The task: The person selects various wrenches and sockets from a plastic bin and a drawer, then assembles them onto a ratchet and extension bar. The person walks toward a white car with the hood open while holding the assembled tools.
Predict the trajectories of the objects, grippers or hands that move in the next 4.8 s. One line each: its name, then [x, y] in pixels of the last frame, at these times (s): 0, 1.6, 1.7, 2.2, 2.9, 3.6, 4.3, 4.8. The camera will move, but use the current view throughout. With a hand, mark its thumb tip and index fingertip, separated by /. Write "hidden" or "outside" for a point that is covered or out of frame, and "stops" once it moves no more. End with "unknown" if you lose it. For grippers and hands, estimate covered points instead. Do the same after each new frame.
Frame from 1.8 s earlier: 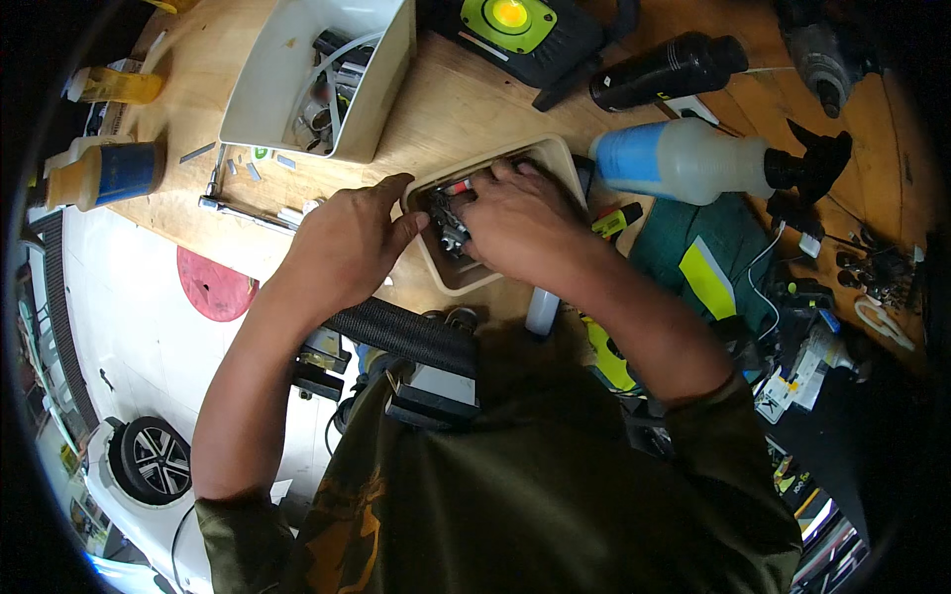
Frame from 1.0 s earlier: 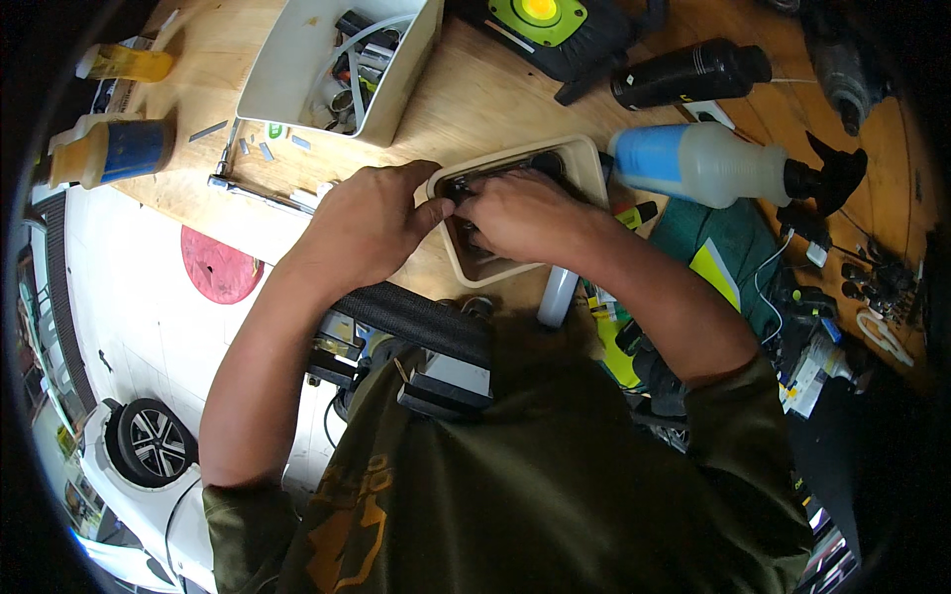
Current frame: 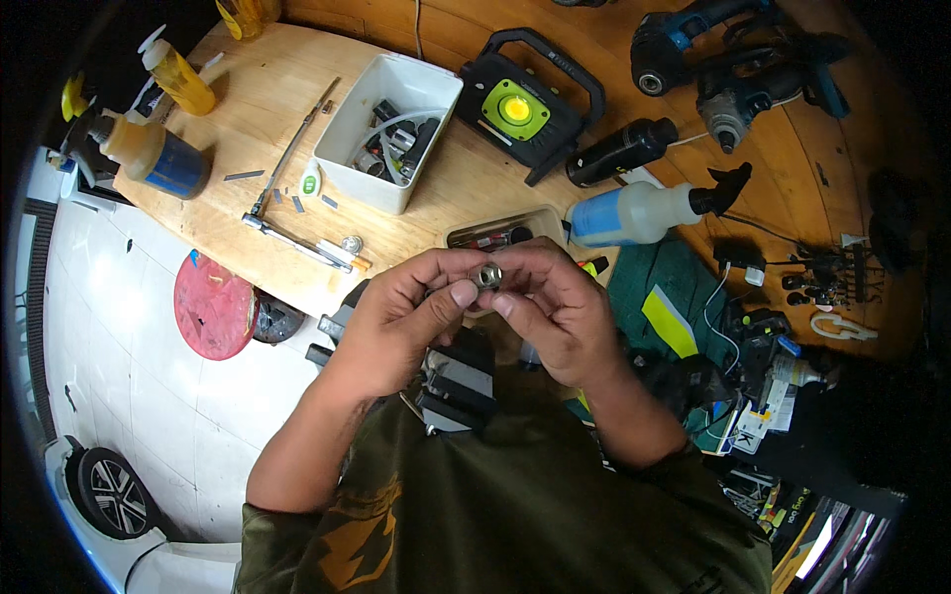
beige plastic tool tray: [502, 238] [502, 238] [502, 238] [496, 266] [495, 275] [506, 276] stops
short chrome socket: [487, 276] hidden hidden hidden hidden [471, 268] [469, 270] [483, 241]
chrome combination wrench: hidden hidden hidden hidden [518, 237] [529, 253] [530, 258] [555, 242]
left hand: [471, 285]/[489, 266] [425, 274]/[408, 268] [435, 270]/[411, 263] [450, 259]/[415, 261] [448, 244]/[422, 243] [480, 284]/[489, 276] [472, 288]/[490, 277] [510, 253]/[507, 251]
right hand: [495, 300]/[494, 264] [490, 287]/[472, 269] [488, 287]/[470, 271] [491, 276]/[490, 271] [511, 247]/[501, 242] [572, 234]/[547, 230] [575, 246]/[552, 234] [567, 214]/[568, 188]

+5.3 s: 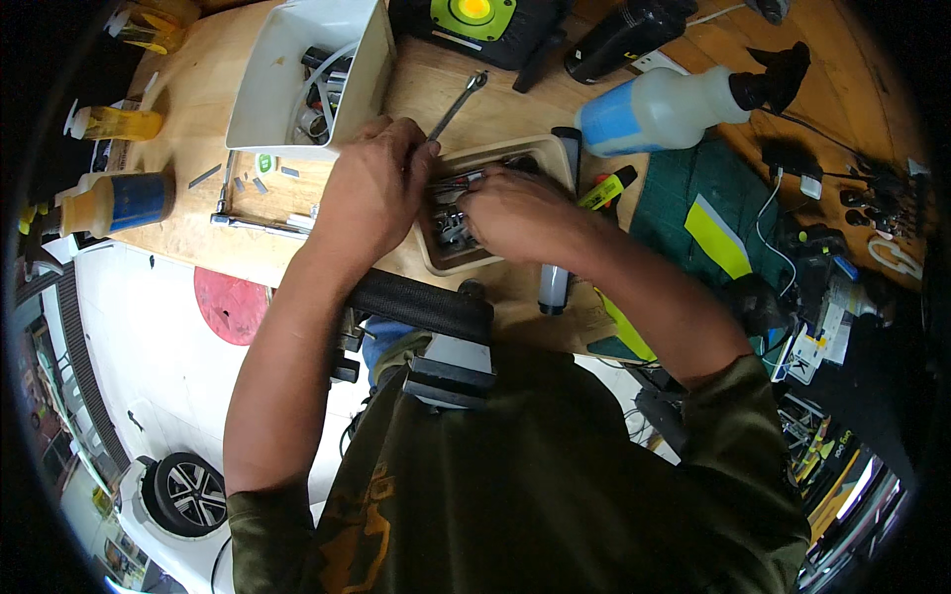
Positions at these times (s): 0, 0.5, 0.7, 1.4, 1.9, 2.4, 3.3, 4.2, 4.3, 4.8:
beige plastic tool tray: [487, 205] [487, 205] [487, 205] [487, 205] [487, 205] [487, 205] [502, 220] stops
chrome combination wrench: [443, 125] [440, 120] [440, 127] [472, 176] [475, 168] [428, 140] [453, 126] stops
shiny chrome ring wrench: hidden [496, 196] [560, 148] [552, 183] [545, 181] [476, 140] hidden hidden hidden hidden
left hand: [430, 147]/[412, 149] [424, 148]/[420, 152] [434, 165]/[444, 155] [468, 222]/[479, 197] [468, 213]/[475, 195] [441, 174]/[444, 171] [448, 153]/[427, 140] stops
right hand: [491, 224]/[490, 223] [505, 173]/[489, 169] [594, 138]/[565, 119] [586, 186]/[564, 155] [584, 188]/[564, 153] [526, 194]/[521, 174] [503, 207]/[485, 203] [530, 244]/[504, 213] [532, 249]/[504, 214] [522, 243]/[500, 226]

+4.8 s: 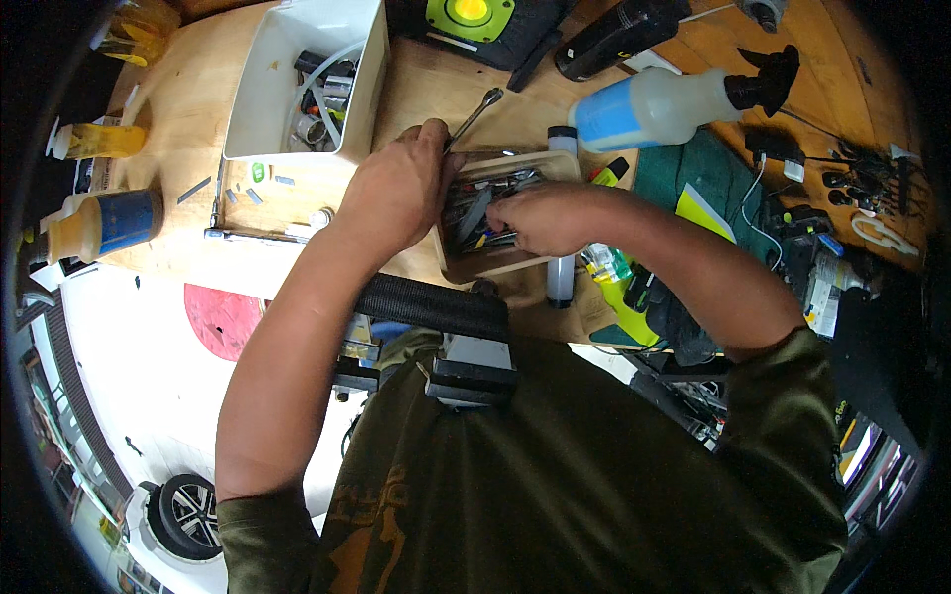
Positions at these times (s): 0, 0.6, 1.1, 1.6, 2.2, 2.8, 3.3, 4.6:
chrome combination wrench: [458, 134] [448, 141] [463, 218] [410, 266] [370, 281] [326, 265] [437, 111] [368, 107]
shiny chrome ring wrench: hidden [492, 157] [522, 206] [491, 248] [437, 248] [390, 237] [479, 86] [395, 67]
long chrome combination wrench: hidden [559, 233] [577, 247] [546, 288] [482, 278] [446, 292] [476, 255] [414, 228]
dull steel combination wrench: hidden [553, 243] [569, 263] [605, 286] [601, 289] [667, 264] [496, 141] [421, 113]
left hand: [454, 156]/[431, 148] [468, 176]/[446, 185] [504, 249]/[505, 239] [460, 311]/[473, 279] [425, 311]/[429, 266] [374, 292]/[386, 273] [473, 121]/[479, 153] [399, 99]/[412, 124]
right hand: [524, 241]/[500, 225] [582, 232]/[578, 218] [612, 255]/[595, 230] [643, 307]/[623, 248] [636, 312]/[615, 285] [693, 267]/[676, 244] [523, 138]/[500, 135] [530, 239]/[506, 224]

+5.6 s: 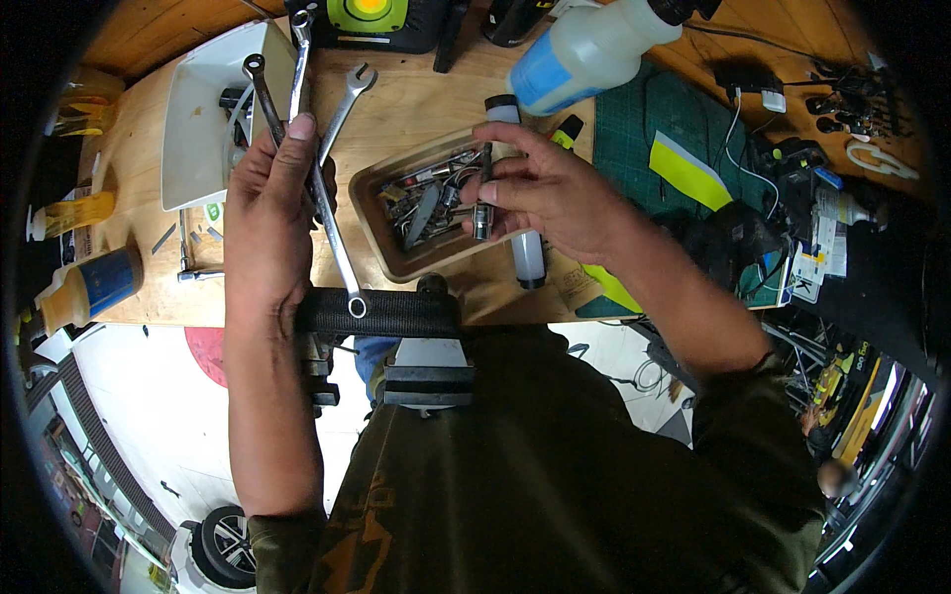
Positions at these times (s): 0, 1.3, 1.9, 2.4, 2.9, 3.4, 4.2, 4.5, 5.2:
short chrome socket: hidden hidden [397, 217] [437, 241] hidden hidden hidden hidden hidden
long chrome combination wrench: [336, 242] [449, 213] [449, 213] hidden hidden hidden hidden hidden hidden
chrome socket with long black bit: [483, 196] [587, 193] [544, 188] [504, 199] [502, 195] [514, 235] [534, 308] [499, 309] [510, 264]
ratchet with long extension bar: [187, 275] [187, 275] [187, 275] [187, 275] [187, 275] [187, 275] [209, 260] [206, 258] [191, 293]
left hand: [305, 124]/[324, 143] [420, 206]/[428, 174] [385, 221]/[392, 191] [433, 236]/[445, 199] [474, 228]/[472, 200] [340, 217]/[344, 165] [198, 145]/[195, 135] [207, 129]/[200, 116] [141, 188]/[153, 161]
right hand: [488, 185]/[471, 162] [596, 194]/[590, 173] [562, 187]/[553, 171] [541, 198]/[516, 175] [534, 186]/[507, 171] [584, 123]/[564, 96] [519, 327]/[525, 284] [506, 303]/[518, 254] [521, 289]/[510, 220]

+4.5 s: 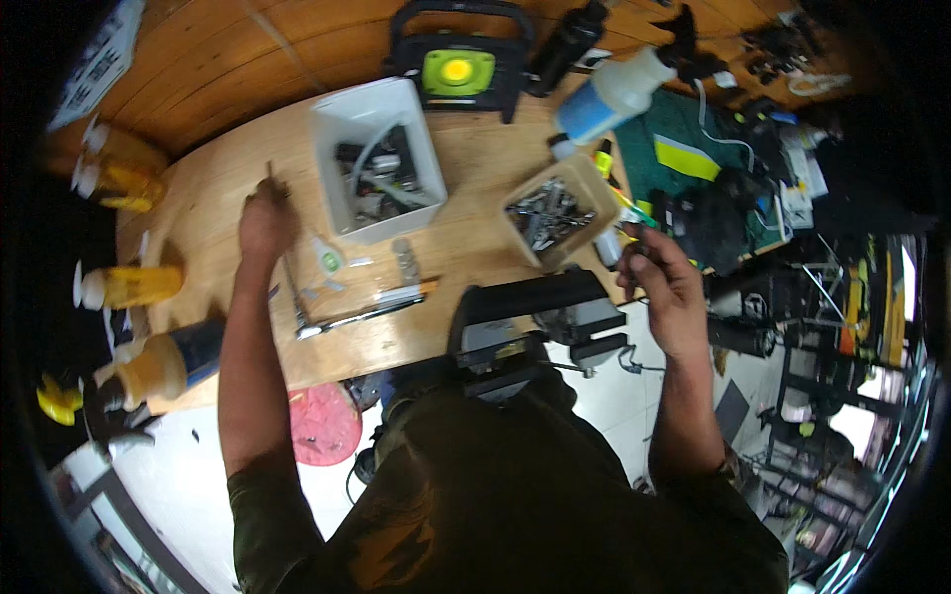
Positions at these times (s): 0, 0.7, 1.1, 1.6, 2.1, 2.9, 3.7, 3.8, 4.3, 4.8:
chrome socket with long black bit: [630, 267] [627, 237] [609, 232] [549, 257] [345, 352] [360, 346] [342, 339] [338, 341] [328, 332] [329, 337]
ratchet with long extension bar: [303, 324] [309, 350] [317, 362] [317, 370] [315, 370] [320, 360] [311, 361] [311, 363] [330, 341] [299, 371]
left hand: [285, 198]/[271, 187] [240, 247]/[246, 223] [243, 278]/[241, 248] [242, 288]/[255, 262] [241, 281]/[264, 269] [251, 254]/[266, 237] [253, 270]/[266, 248] [257, 275]/[267, 249] [278, 251]/[270, 237] [315, 367]/[309, 338]
right hand: [636, 259]/[629, 230] [639, 251]/[619, 211] [625, 236]/[600, 212] [557, 270]/[531, 227] [353, 365]/[342, 356] [364, 331]/[351, 338] [346, 337]/[323, 336] [344, 336]/[320, 336] [334, 322]/[325, 320] [330, 360]/[328, 331]

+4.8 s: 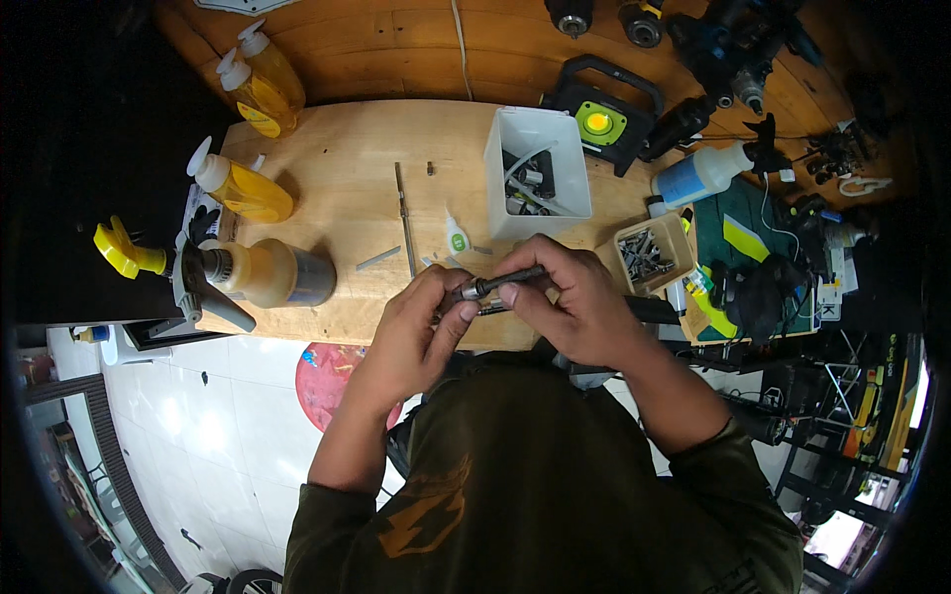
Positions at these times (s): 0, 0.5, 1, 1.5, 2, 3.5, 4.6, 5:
chrome socket with long black bit: [499, 281] [506, 361] [546, 320] [500, 398] hidden [388, 229] [371, 168] [384, 187]
ratchet with long extension bar: [412, 267] [412, 267] [412, 267] [412, 267] [412, 267] [503, 310] [515, 308] [506, 315]
left hand: [469, 306]/[468, 282] [502, 375]/[494, 348] [468, 355]/[482, 323] [488, 409]/[487, 391] [477, 420]/[474, 414] [360, 184]/[392, 185] [342, 118]/[373, 145] [355, 141]/[380, 168]
right hand: [506, 295]/[507, 274] [529, 368]/[538, 350] [562, 343]/[556, 319] [523, 408]/[526, 391] [491, 428]/[504, 412] [510, 345]/[493, 284] [540, 327]/[507, 311] [523, 337]/[498, 323]

